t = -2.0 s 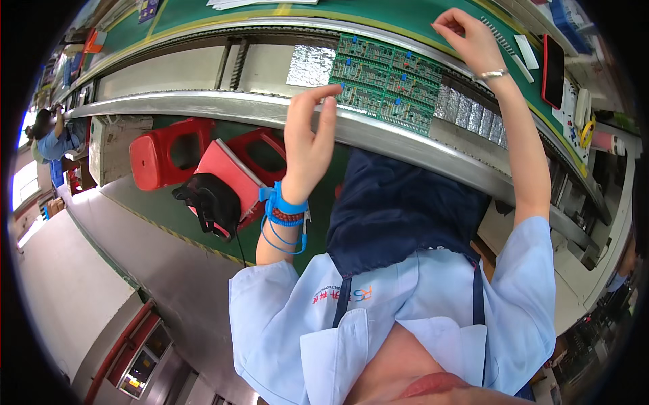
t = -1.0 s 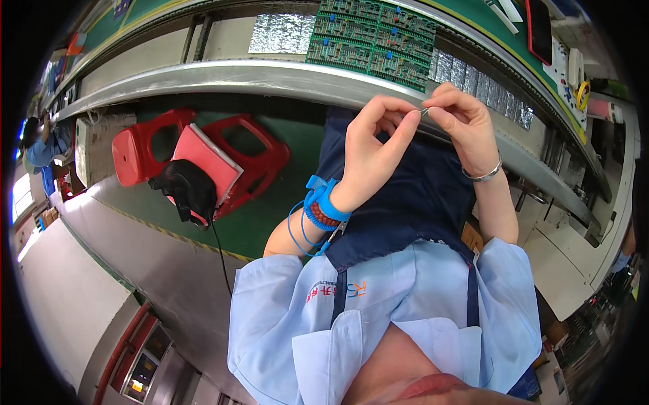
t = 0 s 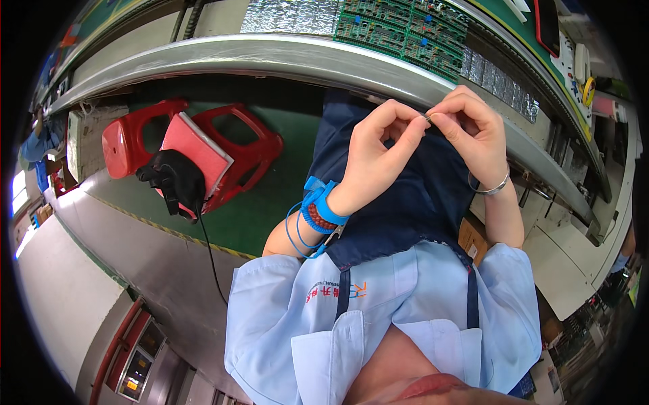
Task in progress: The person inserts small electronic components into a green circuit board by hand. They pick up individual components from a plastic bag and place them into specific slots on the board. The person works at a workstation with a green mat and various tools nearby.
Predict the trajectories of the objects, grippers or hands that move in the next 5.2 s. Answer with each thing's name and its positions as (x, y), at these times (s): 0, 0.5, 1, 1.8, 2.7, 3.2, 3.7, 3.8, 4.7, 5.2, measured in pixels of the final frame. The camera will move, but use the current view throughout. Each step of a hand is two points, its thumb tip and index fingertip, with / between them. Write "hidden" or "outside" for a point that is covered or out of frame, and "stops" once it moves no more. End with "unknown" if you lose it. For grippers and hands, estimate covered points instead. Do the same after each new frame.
small red LED: (427, 117) (422, 115) (421, 97) (474, 137) (490, 152) (511, 140) (518, 134) (520, 130) (515, 85) (515, 83)
left hand: (421, 121)/(424, 123) (418, 128)/(417, 116) (414, 120)/(418, 108) (447, 146)/(461, 134) (466, 152)/(483, 145) (483, 141)/(498, 134) (483, 146)/(502, 135) (482, 146)/(500, 131) (482, 132)/(487, 123) (483, 132)/(488, 124)
right hand: (434, 120)/(430, 112) (435, 121)/(433, 116) (435, 121)/(434, 111) (558, 238)/(558, 237) (509, 174)/(506, 173) (570, 209)/(572, 203) (503, 148)/(506, 141) (504, 144)/(508, 138) (509, 112)/(511, 104) (512, 119)/(510, 108)

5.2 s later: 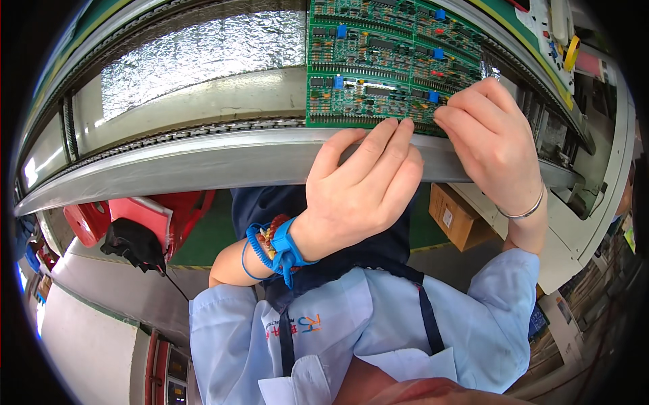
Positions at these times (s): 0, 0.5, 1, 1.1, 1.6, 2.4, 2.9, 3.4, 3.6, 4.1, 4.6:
small red LED: (435, 117) (434, 117) (294, 125) stops
small red LED: hidden hidden hidden hidden outside outside (359, 115) (360, 122) (363, 124) (371, 142) (368, 101)
left hand: (403, 159)/(407, 153) (408, 157)/(411, 153) (381, 149)/(383, 140) (363, 144)/(365, 134) (304, 150)/(301, 139) (295, 148)/(292, 142) (341, 126)/(338, 112) (340, 132)/(337, 124) (340, 136)/(338, 129) (352, 156)/(353, 144) (346, 151)/(339, 139)
right hand: (451, 127)/(447, 115) (460, 137)/(451, 115) (490, 8)/outside outside outside outside (377, 118)/(358, 103) (373, 125)/(356, 110) (376, 127)/(360, 112) (387, 145)/(382, 136) (388, 102)/(384, 93)

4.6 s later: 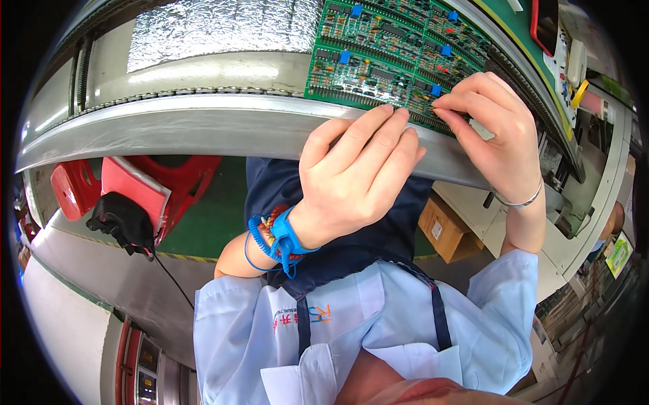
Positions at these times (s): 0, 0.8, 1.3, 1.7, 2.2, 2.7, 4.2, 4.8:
small red LED: (433, 107) (453, 137) (450, 144) (450, 114) (452, 115) (452, 113) (484, 168) (483, 176)
left hand: (404, 147)/(408, 134) (420, 144)/(435, 135) (421, 152)/(435, 141) (417, 145)/(424, 141) (421, 145)/(427, 142) (422, 154)/(429, 142) (459, 167)/(471, 164) (458, 174)/(467, 173)
right hand: (449, 111)/(449, 103) (464, 140)/(458, 127) (465, 143)/(468, 134) (462, 115)/(467, 112) (466, 117)/(467, 109) (463, 119)/(466, 113) (485, 165)/(486, 158) (482, 174)/(482, 165)

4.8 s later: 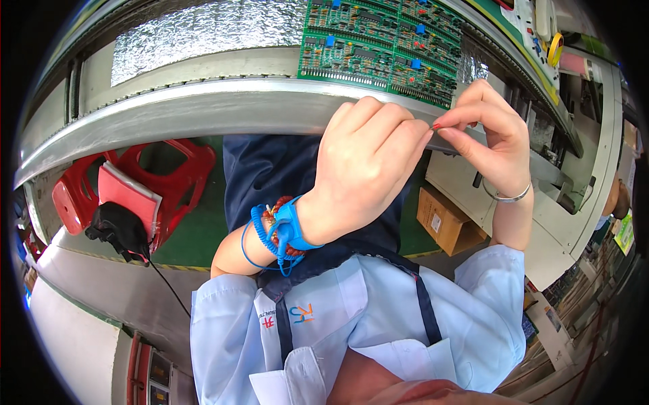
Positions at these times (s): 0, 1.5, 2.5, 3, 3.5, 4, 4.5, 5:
small red LED: (435, 127) (432, 101) (422, 90) stops
left hand: (414, 136)/(421, 130) (401, 131)/(413, 111) (413, 116)/(433, 99) (430, 97)/(446, 82) (428, 98)/(447, 86) (429, 101)/(448, 92) (435, 101)/(455, 95) (386, 101)/(412, 88)
right hand: (443, 132)/(439, 121) (441, 97)/(439, 86) (450, 57)/(455, 55) (457, 58)/(459, 56) (452, 55)/(457, 56) (467, 59)/(471, 58) (466, 63)/(472, 63) (505, 68)/(503, 65)

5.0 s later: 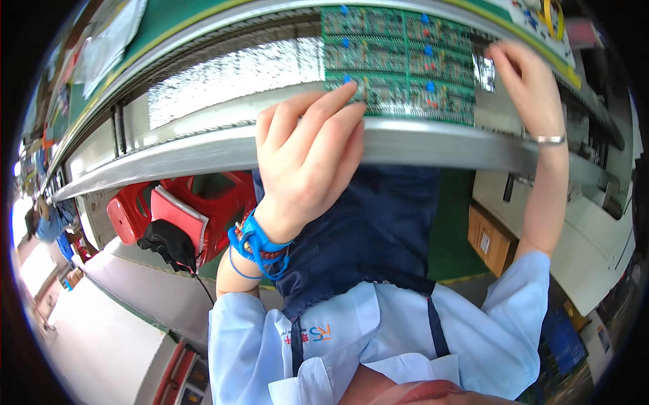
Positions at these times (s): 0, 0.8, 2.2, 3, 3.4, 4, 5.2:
small red LED: hidden outside hidden (267, 112) (268, 121) (283, 109) (283, 99)
left hand: (349, 124)/(359, 107) outside outside (284, 111)/(272, 83) (288, 119)/(274, 97) (289, 128)/(274, 104) (309, 157)/(301, 141)
right hand: (494, 55)/(495, 52) (541, 110)/(532, 101) (520, 165)/(519, 162) (336, 93)/(312, 78) (317, 114)/(302, 103) (330, 104)/(318, 95) (325, 96)/(317, 89)

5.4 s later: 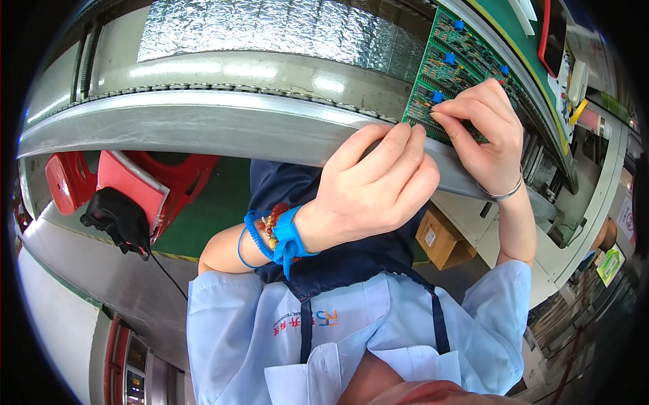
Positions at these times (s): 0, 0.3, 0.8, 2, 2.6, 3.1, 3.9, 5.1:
small leaded component: hidden hidden hidden (475, 66) (449, 116) (437, 105) (439, 119) (432, 115)
left hand: (409, 172)/(415, 158) (410, 171)/(415, 160) (395, 159)/(419, 149) (467, 66)/(470, 48) (434, 120)/(436, 97) (403, 172)/(417, 161) (410, 132)/(423, 115) (420, 164)/(419, 155)
right hand: (441, 117)/(445, 110) (439, 120)/(443, 113) (439, 124)/(445, 119) (504, 95)/(501, 64) (459, 123)/(456, 111) (452, 112)/(456, 104) (451, 122)/(454, 110) (448, 120)/(446, 106)

